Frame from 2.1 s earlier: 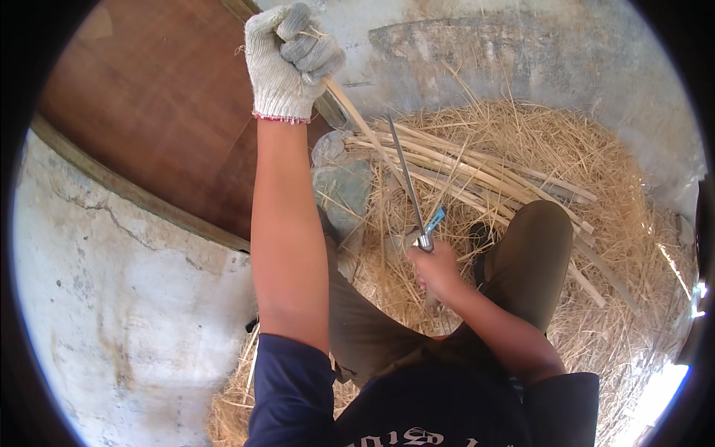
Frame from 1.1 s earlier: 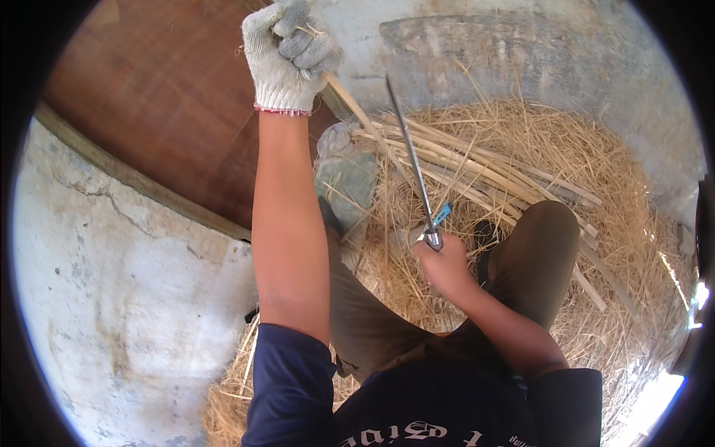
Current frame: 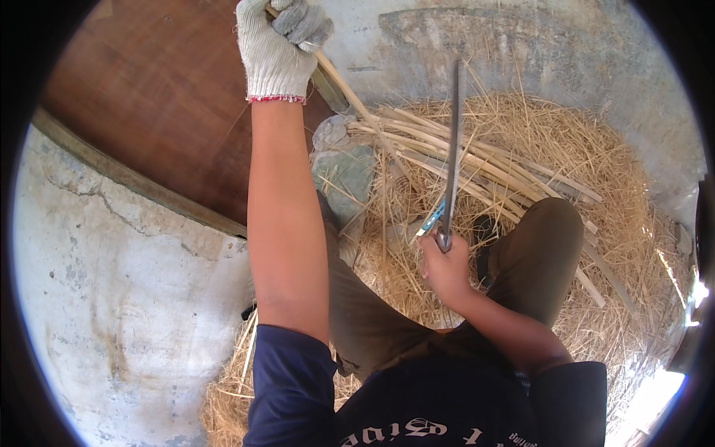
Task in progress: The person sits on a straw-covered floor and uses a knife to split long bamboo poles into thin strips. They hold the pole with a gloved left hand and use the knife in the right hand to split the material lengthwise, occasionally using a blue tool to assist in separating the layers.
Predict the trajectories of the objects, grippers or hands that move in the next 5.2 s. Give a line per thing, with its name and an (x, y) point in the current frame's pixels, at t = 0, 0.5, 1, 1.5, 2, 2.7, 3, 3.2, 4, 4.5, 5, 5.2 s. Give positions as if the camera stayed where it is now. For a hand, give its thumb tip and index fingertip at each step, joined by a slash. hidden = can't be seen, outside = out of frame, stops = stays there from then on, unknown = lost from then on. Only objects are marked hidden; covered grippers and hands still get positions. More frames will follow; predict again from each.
long knife with wooden handle: (450, 188) (428, 198) (435, 221) (422, 211) (425, 219) (438, 183) (417, 218) (437, 186) (415, 211) (412, 219) (428, 217) (415, 219)
long thin bamboo strip: (343, 86) (352, 82) (344, 85) (357, 99) (353, 91) (351, 93) (341, 96) (343, 98) (342, 101) (340, 102) (280, 124) (266, 160)
left hand: outside/(275, 9) outside/(286, 5) outside/(280, 6) (296, 4)/(302, 26) outside/(299, 16) (277, 3)/(288, 23) (269, 11)/(281, 30) (251, 23)/(267, 41) (272, 14)/(283, 34) (273, 13)/(284, 33) (141, 24)/(146, 63) (121, 40)/(124, 85)
right hand: (422, 240)/(428, 251) (420, 240)/(425, 253) (420, 241)/(425, 246) (413, 239)/(421, 250) (414, 245)/(425, 250) (419, 229)/(427, 243) (412, 248)/(421, 257) (420, 234)/(428, 248) (417, 239)/(424, 250) (413, 248)/(419, 254) (417, 247)/(420, 250) (409, 250)/(414, 249)

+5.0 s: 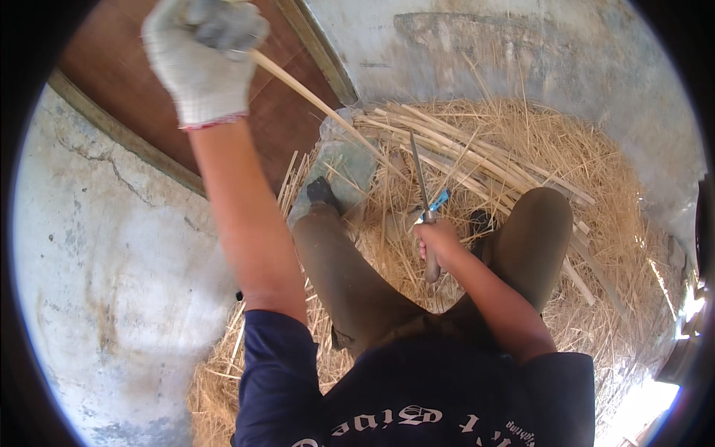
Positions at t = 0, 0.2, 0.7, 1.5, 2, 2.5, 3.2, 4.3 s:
long knife with wooden handle: (425, 203) (412, 204) (435, 190) (404, 242) (410, 233) (410, 228) (434, 206) (406, 234)
long thin bamboo strip: (306, 93) (290, 123) (287, 133) (328, 142) (334, 138) (326, 139) (325, 140) (333, 131)
left hand: outside/(197, 24) outside/(173, 40) (197, 5)/(212, 8) outside/(248, 13) outside/(241, 17) outside/(240, 15) outside/(238, 16) outside/(246, 12)
right hand: (412, 231)/(415, 235) (405, 233)/(409, 234) (415, 234)/(420, 237) (403, 276)/(411, 279) (403, 271)/(414, 275) (404, 273)/(413, 277) (409, 260)/(419, 275) (407, 269)/(413, 282)

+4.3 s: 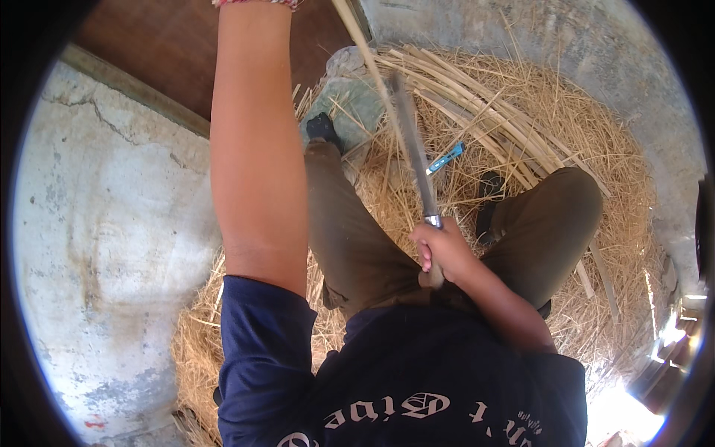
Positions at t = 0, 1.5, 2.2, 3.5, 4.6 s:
long knife with wooden handle: (423, 184) (434, 176) (456, 166) (437, 171) (464, 153)
long thin bamboo strip: (363, 49) (363, 44) (367, 45) (375, 40) (349, 35)
right hand: (419, 225)/(424, 240) (418, 224)/(427, 238) (420, 223)/(429, 240) (421, 214)/(431, 227) (429, 208)/(431, 223)

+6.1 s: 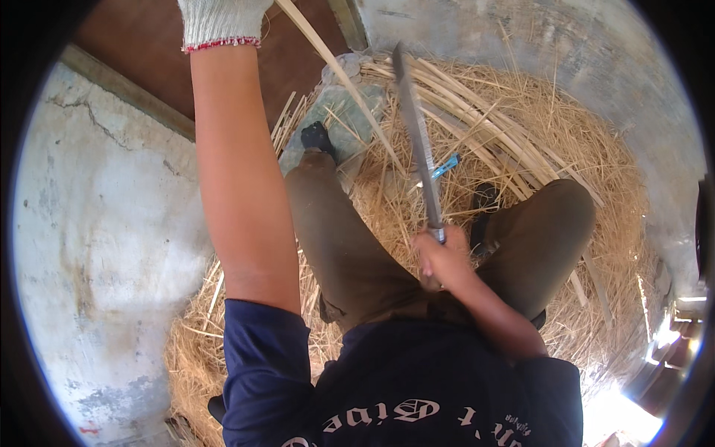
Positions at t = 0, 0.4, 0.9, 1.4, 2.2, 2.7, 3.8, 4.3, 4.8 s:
long knife with wooden handle: (428, 179) (408, 191) (410, 191) (431, 143) (416, 173) (417, 192) (423, 175) (408, 192) (407, 192)
long thin bamboo strip: (330, 59) (320, 68) (319, 67) (334, 63) (341, 63) (358, 73) (328, 63) (330, 61) (337, 57)
right hand: (414, 234)/(424, 249) (414, 236)/(420, 244) (415, 228)/(421, 234) (409, 200)/(420, 212) (412, 204)/(422, 216) (406, 213)/(416, 223) (413, 214)/(422, 230) (403, 225)/(412, 241) (404, 220)/(411, 234)

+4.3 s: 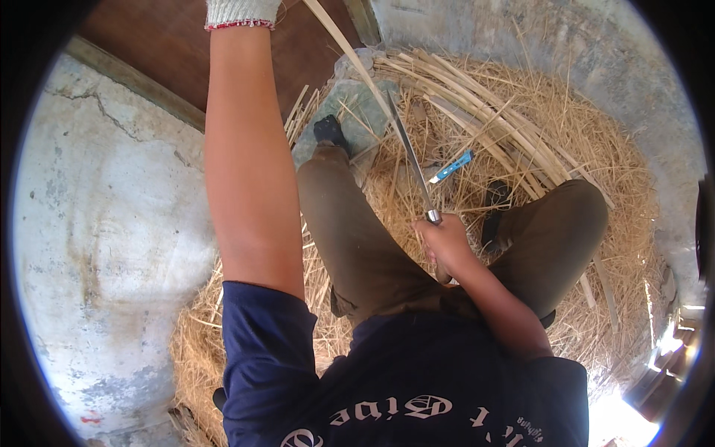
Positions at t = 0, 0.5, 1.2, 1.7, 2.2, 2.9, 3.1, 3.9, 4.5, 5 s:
long knife with wooden handle: (422, 188) (421, 188) (424, 187) (424, 190) (422, 200) (423, 203) (402, 183) (402, 191) (420, 175) (392, 152)
long thin bamboo strip: (351, 55) (358, 50) (371, 52) (369, 46) (368, 54) (334, 57) (312, 59) (292, 109) (205, 197) (241, 168)
right hand: (417, 221)/(425, 238) (418, 216)/(424, 230) (422, 215)/(427, 227) (424, 215)/(427, 227) (417, 222)/(420, 234) (420, 222)/(424, 231) (408, 217)/(412, 220) (415, 219)/(419, 221) (428, 203)/(434, 203) (426, 195)/(431, 186)

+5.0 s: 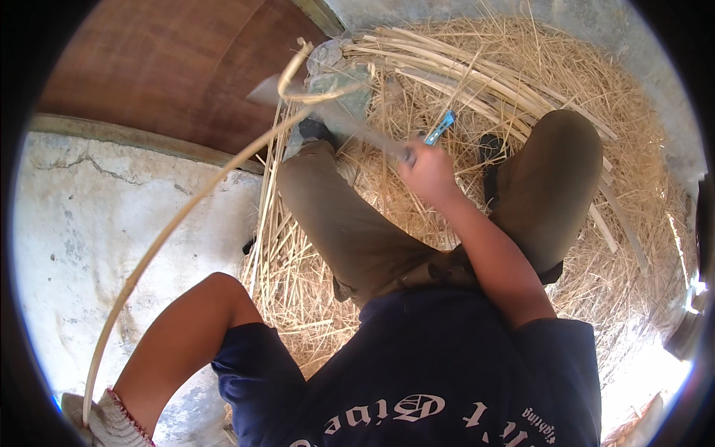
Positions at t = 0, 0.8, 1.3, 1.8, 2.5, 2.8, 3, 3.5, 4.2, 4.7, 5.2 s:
long knife with wooden handle: (363, 132) (435, 141) (376, 157) (372, 165) (383, 166) (397, 173) (370, 164) (396, 169) (363, 156) (381, 144) (427, 159)
long thin bamboo strip: (207, 185) (260, 107) (260, 76) (263, 84) (268, 85) (266, 84) (263, 92) (260, 89) (209, 152) (211, 181) (204, 149)
right hand: (407, 165)/(412, 156) (417, 156)/(422, 163) (382, 193)/(391, 203) (385, 198)/(392, 200) (389, 196)/(398, 199) (397, 198)/(402, 200) (391, 196)/(400, 198) (408, 196)/(413, 195) (401, 185)/(407, 183) (404, 176)/(413, 173) (419, 174)/(420, 184)

